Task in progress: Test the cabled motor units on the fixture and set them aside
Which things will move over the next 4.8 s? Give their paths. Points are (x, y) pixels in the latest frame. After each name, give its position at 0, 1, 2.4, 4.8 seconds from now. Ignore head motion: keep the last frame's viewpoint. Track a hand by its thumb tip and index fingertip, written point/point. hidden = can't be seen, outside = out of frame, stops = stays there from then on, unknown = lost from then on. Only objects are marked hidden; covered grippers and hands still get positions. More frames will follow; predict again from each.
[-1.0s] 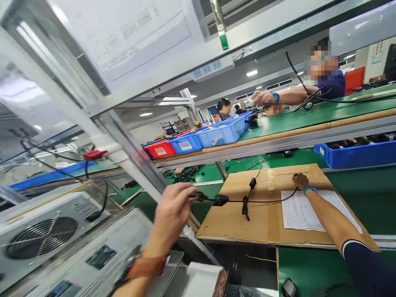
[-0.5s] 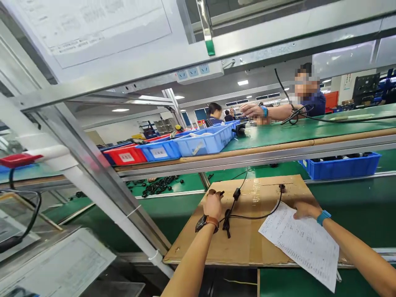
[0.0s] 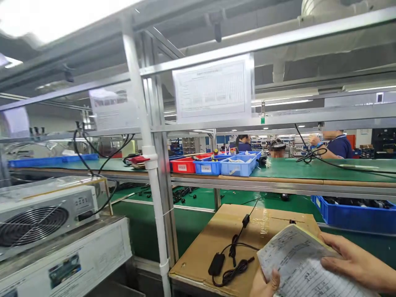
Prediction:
printed paper record sheets: (303, 266) (268, 176) (264, 175) (264, 175)
left hand: (272, 271)/(275, 260) (242, 134)/(241, 138) outside unknown
right hand: (322, 260)/(323, 257) (252, 97)/(260, 106) outside outside

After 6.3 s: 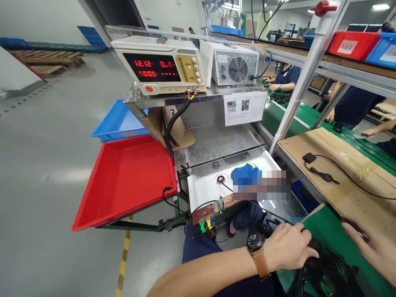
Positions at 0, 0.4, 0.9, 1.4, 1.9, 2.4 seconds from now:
black cabled motor unit: (297, 247) (244, 210) (230, 249) (227, 238) (226, 236) (226, 232)
left hand: (320, 257)/(303, 242) (246, 202)/(248, 211) (275, 274)/(276, 287) (215, 218)/(226, 220) (218, 216)/(226, 218) (215, 212)/(223, 214)

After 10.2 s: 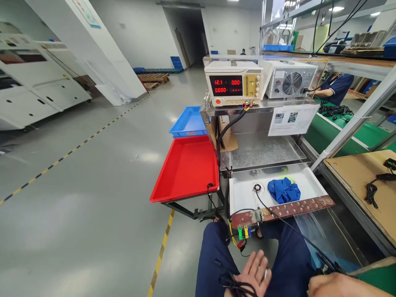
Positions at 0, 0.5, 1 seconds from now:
black cabled motor unit: (291, 268) (282, 272) (273, 266)
left hand: (241, 266)/(249, 254) (268, 233)/(271, 236) (260, 226)/(264, 229)

